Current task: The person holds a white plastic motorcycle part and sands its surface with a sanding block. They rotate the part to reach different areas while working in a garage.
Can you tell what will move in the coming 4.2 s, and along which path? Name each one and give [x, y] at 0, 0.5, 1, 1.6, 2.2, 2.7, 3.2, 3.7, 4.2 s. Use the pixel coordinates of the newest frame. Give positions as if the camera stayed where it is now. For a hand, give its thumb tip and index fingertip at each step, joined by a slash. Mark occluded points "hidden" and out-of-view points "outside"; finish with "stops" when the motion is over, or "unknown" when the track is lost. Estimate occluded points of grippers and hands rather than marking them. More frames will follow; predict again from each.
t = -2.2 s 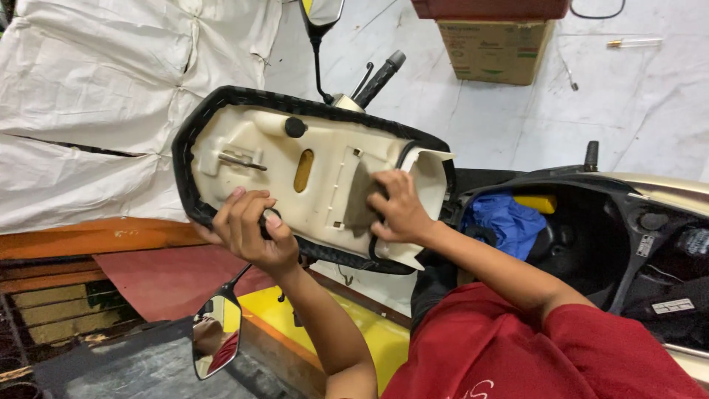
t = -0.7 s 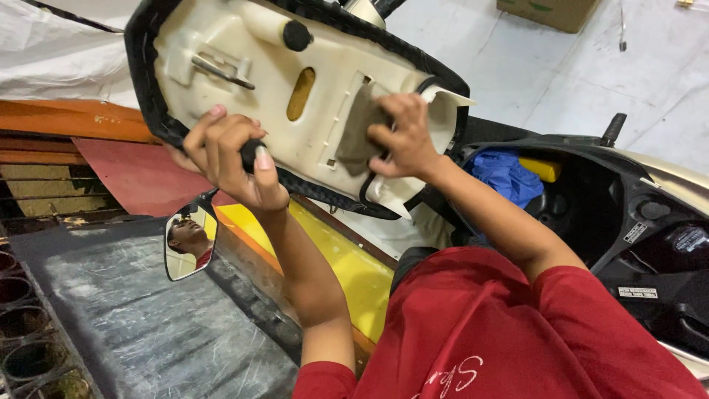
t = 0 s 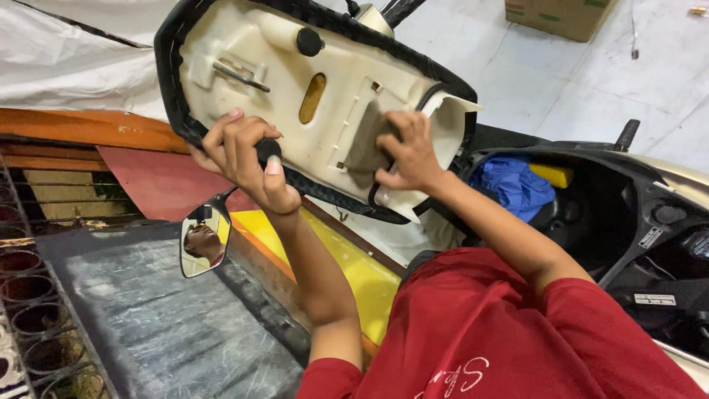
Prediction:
scooter seat with white plastic base: [327, 106] [329, 106] [330, 97] [351, 90] [377, 97] [381, 100] [377, 91] [375, 86] [371, 89]
gray-brown sanding block: [370, 142] [373, 137] [379, 130] [399, 122] [400, 147] [397, 130] [408, 99] [396, 109] [391, 134]
left hand: [280, 159]/[278, 137] [286, 149]/[272, 125] [284, 144]/[244, 124] [295, 135]/[272, 118] [313, 146]/[300, 117] [315, 136]/[306, 107] [316, 135]/[293, 94] [310, 106]/[286, 84] [302, 101]/[281, 87]
right hand: [376, 167]/[386, 141] [378, 167]/[389, 137] [380, 158]/[395, 135] [396, 153]/[415, 124] [393, 172]/[407, 148] [394, 152]/[408, 125] [397, 140]/[406, 114] [393, 148]/[395, 123] [394, 157]/[395, 134]

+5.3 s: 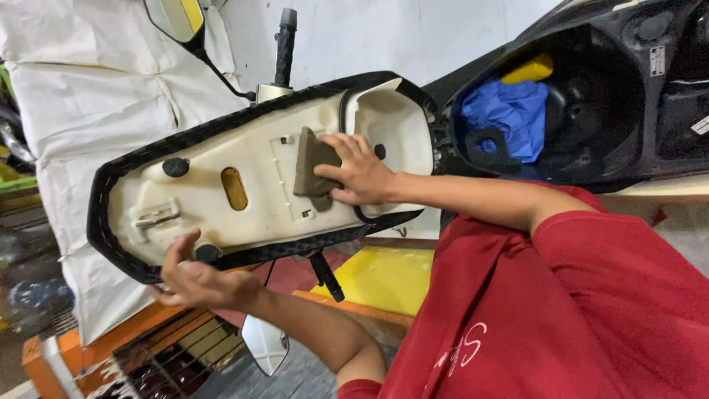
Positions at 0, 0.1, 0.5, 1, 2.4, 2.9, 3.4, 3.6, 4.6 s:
scooter seat with white plastic base: [257, 183] [248, 178] [247, 185] [261, 181] [268, 168] [254, 164] [257, 171] [258, 175] [251, 188]
gray-brown sanding block: [317, 167] [317, 177] [318, 181] [324, 177] [339, 145] [334, 159] [335, 164] [332, 153] [328, 175]
left hand: [186, 269]/[185, 238] [159, 282]/[159, 247] [119, 210]/[101, 194] [160, 188]/[121, 152] [126, 193]/[108, 149] [118, 183]/[95, 144] [120, 184]/[96, 149] [121, 187]/[96, 150] [119, 201]/[95, 169]
right hand: [335, 195]/[318, 175] [336, 198]/[319, 179] [339, 201]/[325, 181] [339, 197]/[327, 175] [352, 177]/[345, 153] [351, 179]/[342, 154] [354, 185]/[340, 157] [349, 181]/[333, 146] [345, 196]/[328, 164]

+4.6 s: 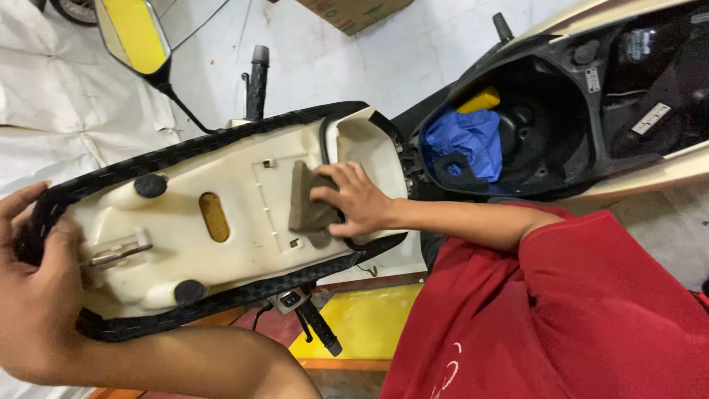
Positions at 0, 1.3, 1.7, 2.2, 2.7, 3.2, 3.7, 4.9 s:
scooter seat with white plastic base: [233, 213] [227, 216] [231, 206] [267, 203] [285, 201] [270, 204] hidden [233, 178]
gray-brown sanding block: [311, 202] [304, 197] [304, 195] [287, 201] [296, 191] [295, 182] [292, 198] [308, 183]
left hand: [69, 227]/[43, 188] [60, 265]/[58, 209] [84, 239]/[75, 200] [169, 189]/[166, 176] [144, 160]/[143, 152] [130, 163]/[128, 161] unknown
right hand: [329, 223]/[312, 189] [323, 222]/[306, 189] [324, 226]/[309, 192] [306, 229]/[294, 193] [306, 224]/[298, 186] [302, 218]/[298, 181] [306, 221]/[295, 183] [327, 210]/[316, 178]

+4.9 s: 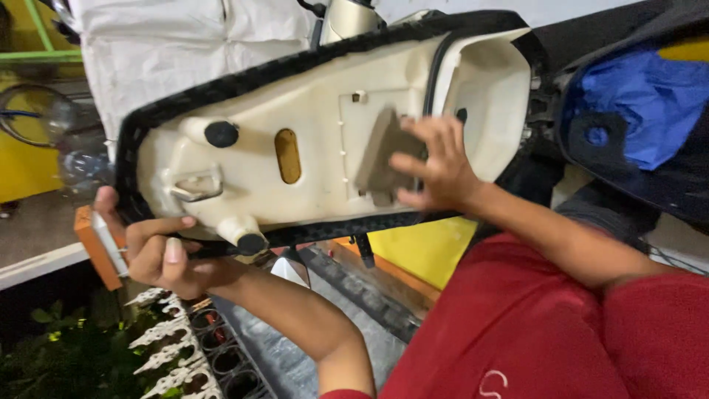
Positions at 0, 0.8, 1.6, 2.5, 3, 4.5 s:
gray-brown sanding block: [389, 155] [386, 133] [382, 144] [378, 165] [381, 138] [388, 156]
left hand: [177, 243]/[190, 243] [180, 237]/[198, 242] [185, 240]/[208, 242] stops
right hand: [401, 186]/[398, 155] [396, 172]/[396, 138] [391, 182]/[391, 149] [393, 195]/[389, 171] [394, 175]/[392, 148] [402, 184]/[399, 159]

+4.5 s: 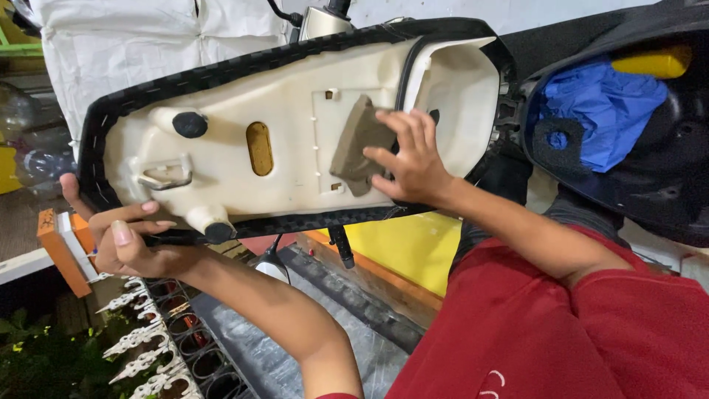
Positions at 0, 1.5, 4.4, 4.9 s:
gray-brown sanding block: [361, 145] [367, 130] [330, 139] [334, 167]
right hand: [374, 174]/[372, 148] [381, 159]/[382, 134] [345, 174]/[338, 135] [351, 196]/[338, 165]

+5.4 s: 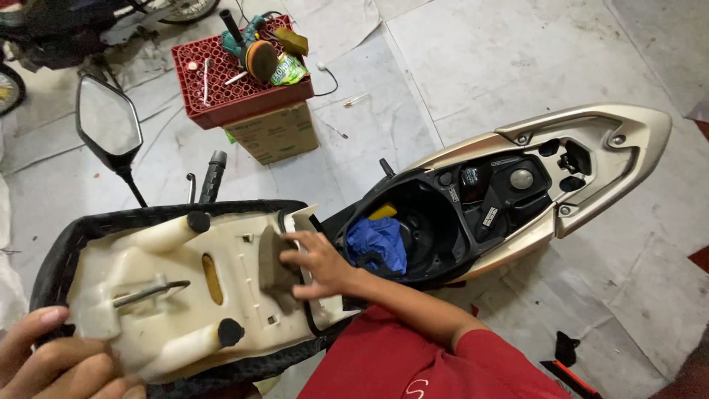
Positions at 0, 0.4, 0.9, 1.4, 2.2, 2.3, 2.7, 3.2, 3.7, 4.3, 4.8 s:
scooter seat with white plastic base: [213, 280] [212, 279] [214, 278] [211, 282] [268, 215] [272, 219] [278, 227] [271, 240] [276, 239] [280, 237] [293, 225]
gray-brown sanding block: [278, 266] [279, 259] [279, 256] [277, 267] [298, 245] [300, 253] [313, 237] [310, 243] [312, 241] [313, 222] [313, 229]
left hand: [133, 366]/[126, 387] [131, 368]/[116, 398] [142, 364]/[135, 387] [131, 372]/[132, 367] [173, 282]/[168, 297] [168, 276]/[169, 290] [178, 280]/[185, 306] [170, 296]/[183, 328] [174, 301]/[190, 328] [177, 297]/[195, 322] [201, 275]/[216, 294]
right hand: [296, 288]/[284, 256] [298, 286]/[285, 254] [297, 285]/[285, 251] [301, 294]/[289, 268] [319, 269]/[307, 248] [320, 270]/[309, 254] [330, 257]/[322, 235] [326, 263]/[321, 240] [326, 258]/[320, 239] [327, 245]/[321, 223] [328, 253]/[321, 229]

